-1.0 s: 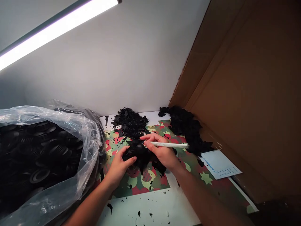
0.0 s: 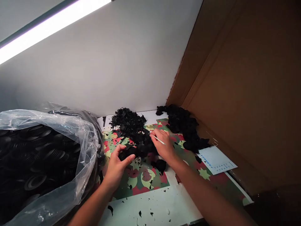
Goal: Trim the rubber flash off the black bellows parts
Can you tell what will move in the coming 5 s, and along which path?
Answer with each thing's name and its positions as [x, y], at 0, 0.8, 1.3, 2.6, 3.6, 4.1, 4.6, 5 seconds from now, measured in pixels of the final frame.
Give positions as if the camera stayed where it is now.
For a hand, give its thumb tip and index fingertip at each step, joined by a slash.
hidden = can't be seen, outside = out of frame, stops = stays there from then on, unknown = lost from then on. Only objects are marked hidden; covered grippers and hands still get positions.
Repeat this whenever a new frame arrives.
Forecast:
white trimming tool: [159, 140] [158, 156] [156, 164] [176, 133] [170, 144] [166, 150] [162, 158] [158, 151]
cluster of black rubber bellows with flash: [139, 151] [134, 158] [132, 158] [146, 145] [145, 155] [144, 156] [138, 153] [141, 155]
left hand: [134, 153]/[126, 151] [140, 165]/[131, 158] [140, 162]/[131, 159] [135, 151]/[139, 136] [135, 146]/[139, 145] [142, 152]/[140, 139] [138, 150]/[138, 140] [140, 147]/[139, 140]
right hand: [150, 136]/[150, 140] [140, 157]/[143, 162] [137, 160]/[138, 163] [159, 132]/[163, 137] [145, 142]/[149, 148] [144, 145]/[145, 151] [140, 149]/[139, 151] [143, 141]/[141, 146]

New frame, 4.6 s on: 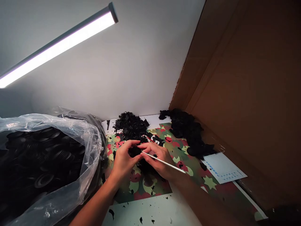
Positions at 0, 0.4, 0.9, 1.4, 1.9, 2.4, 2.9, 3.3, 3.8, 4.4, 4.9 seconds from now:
white trimming tool: [164, 163] [160, 156] [162, 155] [171, 145] [166, 151] [164, 160] [159, 174] [161, 145] [167, 147] [169, 162] [167, 172]
cluster of black rubber bellows with flash: [140, 157] [143, 159] [146, 160] [147, 161] [144, 162] [142, 162] [139, 161] [147, 162] [146, 161] [134, 170] [133, 174]
left hand: [141, 154]/[140, 144] [142, 151]/[141, 144] [143, 154]/[139, 148] [139, 155]/[136, 146] [141, 159]/[135, 153] [140, 160]/[136, 154] [140, 162]/[140, 145] [142, 161]/[142, 153] [139, 160]/[136, 157] [142, 157]/[138, 159] [140, 158]/[138, 164]
right hand: [142, 153]/[141, 155] [145, 145]/[143, 150] [151, 140]/[148, 144] [148, 146]/[154, 152] [145, 153]/[150, 157] [143, 157]/[146, 161] [141, 158]/[140, 163] [155, 141]/[158, 146] [149, 152]/[152, 157] [146, 166]/[152, 170] [144, 163]/[145, 166]

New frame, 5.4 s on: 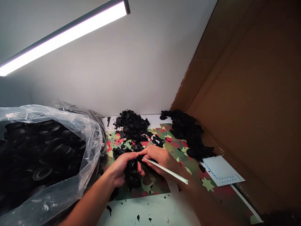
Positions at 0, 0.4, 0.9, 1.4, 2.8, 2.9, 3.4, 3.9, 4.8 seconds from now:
white trimming tool: [166, 170] [172, 143] [169, 152] [171, 144] [164, 168] [163, 169] [167, 144] [182, 139] [172, 144]
cluster of black rubber bellows with flash: [133, 171] [143, 161] [140, 161] [149, 162] [136, 156] [136, 155] [139, 153] [140, 154] [139, 158]
left hand: [140, 153]/[139, 164] [141, 156]/[136, 158] [138, 152]/[136, 158] [143, 165]/[151, 154] [142, 154]/[138, 146] [142, 154]/[139, 147] [144, 158]/[139, 151] [144, 155]/[139, 147] [129, 159]/[134, 153]
right hand: [143, 159]/[144, 165] [158, 139]/[161, 144] [151, 160]/[159, 164] [152, 149]/[161, 152] [143, 153]/[143, 158] [144, 153]/[143, 157] [156, 139]/[156, 144] [161, 134]/[162, 139] [152, 143]/[155, 148]

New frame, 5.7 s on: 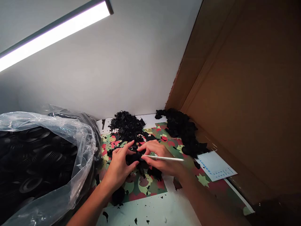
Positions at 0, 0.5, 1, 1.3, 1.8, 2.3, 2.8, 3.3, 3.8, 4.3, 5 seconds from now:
white trimming tool: [163, 158] [157, 169] [155, 169] [150, 173] [155, 146] [163, 145] [162, 163] [154, 172] [164, 143] [162, 164] [159, 169]
left hand: [134, 160]/[134, 142] [133, 159]/[132, 141] [132, 158]/[132, 143] [131, 159]/[131, 143] [124, 163]/[134, 151] [139, 161]/[139, 152] [135, 159]/[135, 146] [134, 159]/[133, 140] [131, 151]/[135, 147] [129, 146]/[128, 149] [138, 156]/[133, 145]
right hand: [143, 155]/[148, 161] [137, 158]/[139, 164] [137, 156]/[138, 161] [137, 152]/[136, 159] [150, 143]/[152, 148] [142, 145]/[144, 150] [141, 156]/[144, 161] [141, 153]/[140, 158] [144, 145]/[146, 150] [138, 160]/[142, 165] [137, 157]/[138, 160]

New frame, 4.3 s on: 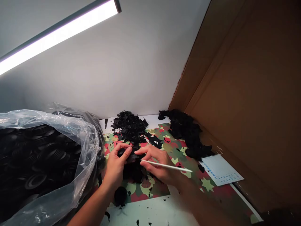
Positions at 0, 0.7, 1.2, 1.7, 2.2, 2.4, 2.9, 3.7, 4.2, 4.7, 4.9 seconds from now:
white trimming tool: [166, 166] [163, 170] [158, 161] [173, 150] [170, 154] [155, 164] [160, 156] [153, 145] [188, 158] [172, 177] [169, 178]
cluster of black rubber bellows with flash: [134, 162] [133, 160] [134, 159] [135, 160] [138, 161] [137, 161] [138, 161] [141, 160] [139, 162] [136, 165] [135, 166]
left hand: [133, 146]/[131, 149] [141, 157]/[137, 145] [141, 157]/[135, 144] [134, 151]/[130, 148] [140, 155]/[138, 144] [142, 157]/[141, 144] [144, 157]/[143, 154] [143, 158]/[136, 151] [141, 159]/[139, 156] [142, 159]/[139, 159] [141, 161]/[140, 159]
right hand: [141, 161]/[146, 166] [140, 158]/[141, 161] [145, 147]/[143, 151] [147, 147]/[151, 155] [153, 142]/[146, 140] [139, 152]/[139, 151] [145, 149]/[145, 154] [146, 147]/[150, 147] [173, 142]/[152, 151] [144, 164]/[143, 168] [144, 165]/[141, 170]

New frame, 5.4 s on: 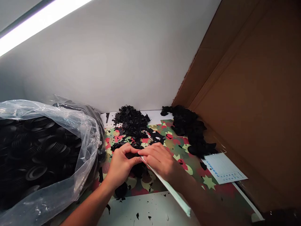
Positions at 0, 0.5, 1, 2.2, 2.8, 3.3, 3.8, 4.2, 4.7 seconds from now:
white trimming tool: [166, 185] [181, 150] [174, 159] [181, 147] [144, 184] [140, 180] [149, 192] [160, 189] [173, 148]
cluster of black rubber bellows with flash: [136, 161] [140, 155] [139, 155] [140, 155] [137, 153] [136, 154] [136, 160] [132, 157] [139, 157]
left hand: [144, 157]/[141, 156] [143, 154]/[138, 147] [142, 152]/[137, 146] [137, 144]/[134, 140] [135, 142]/[129, 150] [140, 154]/[141, 148] [139, 148]/[135, 157] [102, 143]/[109, 146] [143, 158]/[139, 146]
right hand: [144, 158]/[142, 165] [155, 138]/[158, 143] [147, 150]/[148, 154] [155, 138]/[152, 141] [139, 154]/[135, 143] [141, 148]/[141, 153] [144, 159]/[145, 167] [151, 150]/[152, 163] [155, 135]/[147, 141]

